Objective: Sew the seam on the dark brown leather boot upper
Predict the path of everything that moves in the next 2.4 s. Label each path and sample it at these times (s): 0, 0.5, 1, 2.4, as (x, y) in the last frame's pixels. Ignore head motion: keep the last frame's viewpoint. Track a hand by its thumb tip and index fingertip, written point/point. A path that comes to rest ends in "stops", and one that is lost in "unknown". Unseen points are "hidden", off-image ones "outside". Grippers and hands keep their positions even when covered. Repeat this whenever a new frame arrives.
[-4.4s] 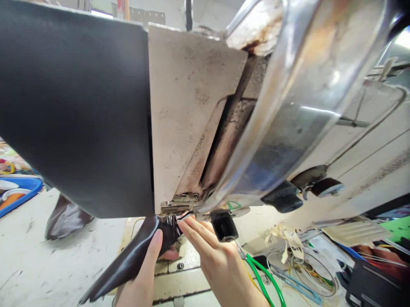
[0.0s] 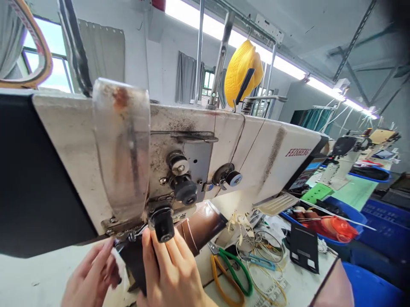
dark brown leather boot upper: (173, 243) (156, 282) (147, 279) (146, 280)
left hand: (117, 242)/(121, 252) (128, 266)/(134, 280) (134, 242)/(133, 239) (134, 237)/(133, 239)
right hand: (141, 271)/(142, 237) (171, 303)/(146, 244) (158, 262)/(143, 246) outside/(144, 239)

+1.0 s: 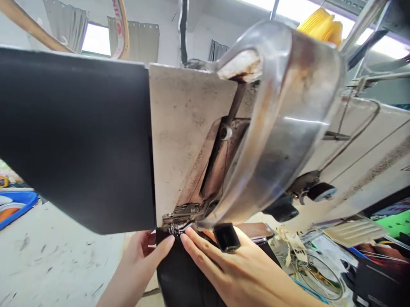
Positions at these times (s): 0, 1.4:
right hand: (201, 263)/(184, 240) outside/(184, 233)

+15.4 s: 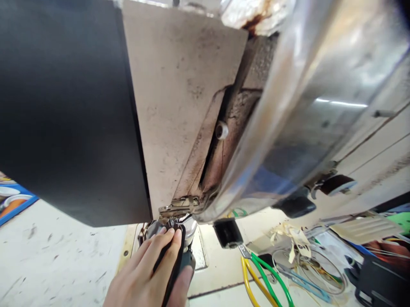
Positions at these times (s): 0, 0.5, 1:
left hand: (176, 271)/(177, 234) (153, 265)/(170, 238) (153, 281)/(166, 239)

